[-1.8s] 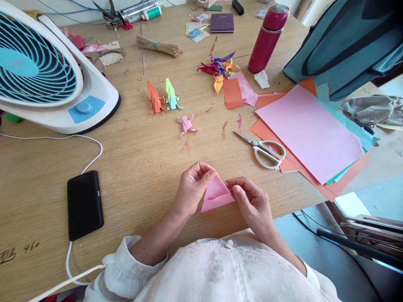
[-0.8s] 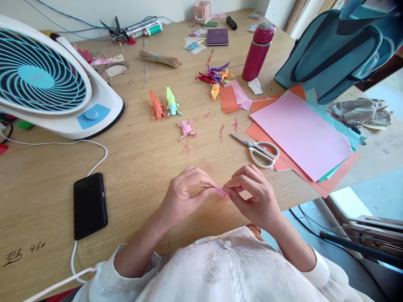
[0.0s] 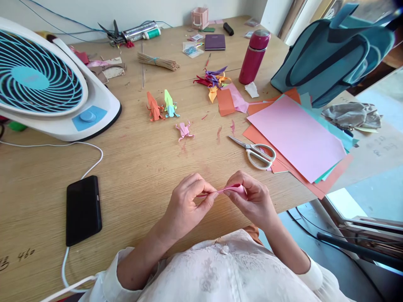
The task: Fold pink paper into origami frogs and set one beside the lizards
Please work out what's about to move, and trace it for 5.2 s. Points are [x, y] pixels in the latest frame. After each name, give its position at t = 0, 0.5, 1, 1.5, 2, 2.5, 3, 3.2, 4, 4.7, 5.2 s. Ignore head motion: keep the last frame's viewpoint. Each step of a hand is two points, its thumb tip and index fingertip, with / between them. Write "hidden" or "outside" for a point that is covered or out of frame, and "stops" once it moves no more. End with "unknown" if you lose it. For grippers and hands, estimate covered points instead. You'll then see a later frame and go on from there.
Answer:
folded pink paper triangle: [228, 190] [227, 192] [226, 190] [224, 188] [222, 187] [214, 195] [213, 166] [211, 169] [215, 177] [209, 186] [216, 181]
left hand: [215, 192]/[216, 197] [216, 191]/[217, 196] [213, 190]/[220, 192] [214, 188]/[220, 190] [212, 183]/[216, 186] [210, 185]/[208, 189] [203, 173]/[195, 178] [207, 179]/[201, 181] [210, 187]/[202, 194] [221, 192]/[215, 193] [212, 192]/[208, 190]
right hand: [225, 191]/[226, 194] [223, 192]/[222, 195] [223, 191]/[220, 192] [220, 191]/[217, 191] [217, 187]/[216, 190] [219, 186]/[220, 189] [217, 183]/[217, 189] [219, 183]/[223, 195] [224, 188]/[232, 200] [221, 197]/[230, 208] [225, 191]/[233, 202]

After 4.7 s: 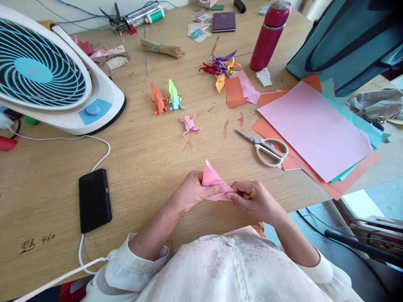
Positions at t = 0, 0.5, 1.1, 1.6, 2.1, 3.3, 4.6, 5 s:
folded pink paper triangle: [214, 183] [221, 178] [221, 181] [219, 180] stops
left hand: [226, 190]/[221, 190] [217, 189]/[213, 186] [211, 187]/[207, 188] [212, 190]/[213, 192] [212, 202]/[220, 193] [206, 202]/[216, 190] [210, 210]/[214, 187] [212, 211]/[215, 186]
right hand: [226, 194]/[236, 205] [231, 188]/[239, 199] [234, 189]/[235, 184] [232, 190]/[237, 196] [235, 210]/[226, 199] [229, 198]/[219, 185] [224, 194]/[221, 176] [224, 193]/[222, 177]

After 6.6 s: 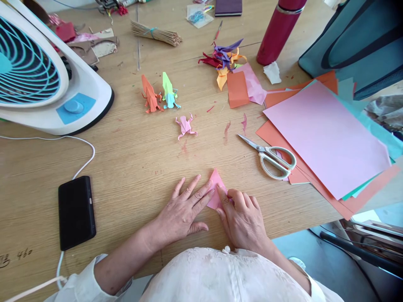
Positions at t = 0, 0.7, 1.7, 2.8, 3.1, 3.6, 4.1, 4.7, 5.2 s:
left hand: [211, 229]/[215, 191] [216, 229]/[215, 187] [207, 198]/[218, 186] [203, 195]/[217, 184] [203, 195]/[216, 184] [204, 196]/[216, 186] [213, 195]/[217, 184] [209, 195]/[216, 186] [215, 190]/[215, 187]
right hand: [221, 206]/[219, 188] [222, 204]/[219, 188] [221, 198]/[217, 179] [225, 196]/[217, 177] [225, 196]/[217, 177] [219, 195]/[217, 177] stops

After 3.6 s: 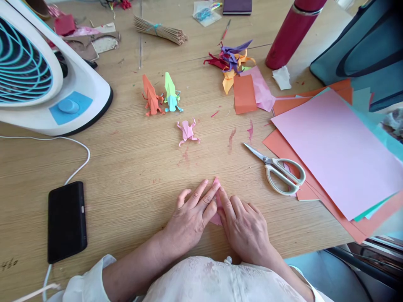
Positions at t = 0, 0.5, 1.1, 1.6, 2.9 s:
left hand: [205, 209]/[218, 198] [215, 209]/[219, 195] [211, 209]/[218, 198] [218, 204]/[218, 200] [214, 199]/[207, 192]

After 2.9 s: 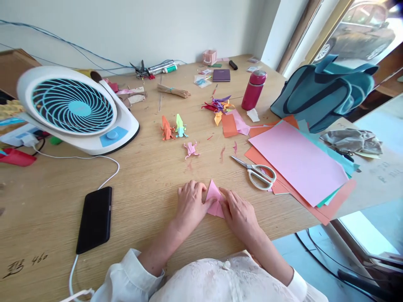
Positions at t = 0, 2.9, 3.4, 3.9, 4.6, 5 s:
folded pink paper triangle: [215, 200] [222, 205] [223, 206] [234, 208] [221, 190] [225, 186]
right hand: [222, 201]/[219, 192] [227, 207]/[237, 217] [228, 207]/[238, 217] [234, 200]/[237, 210] [223, 189]/[225, 196] [227, 185]/[226, 187]

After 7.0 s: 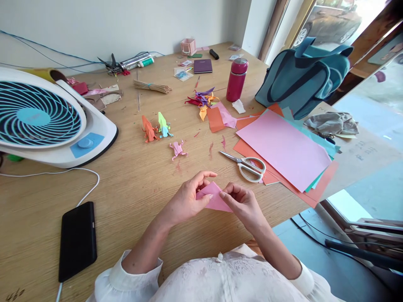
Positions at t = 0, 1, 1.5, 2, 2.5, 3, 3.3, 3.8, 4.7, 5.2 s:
folded pink paper triangle: [214, 198] [212, 195] [213, 193] [208, 187] [212, 187] [210, 191] [206, 185] [204, 190] stops
white-handled scissors: [244, 165] [246, 164] [246, 181] [256, 175] stops
left hand: [210, 196]/[217, 177] [209, 192]/[208, 191] [210, 190]/[209, 188] [204, 180]/[205, 174] [207, 182]/[208, 169] [219, 207]/[211, 178] [199, 185]/[201, 173] [195, 187]/[199, 190] [198, 189]/[201, 188] [200, 190]/[201, 189]
right hand: [220, 192]/[225, 202] [250, 170]/[251, 167] [245, 190]/[247, 184] [257, 181]/[261, 175] [222, 191]/[223, 174] [218, 195]/[220, 192] [229, 197]/[224, 192] [227, 191]/[235, 191] [216, 195]/[215, 195] [215, 194]/[217, 195]

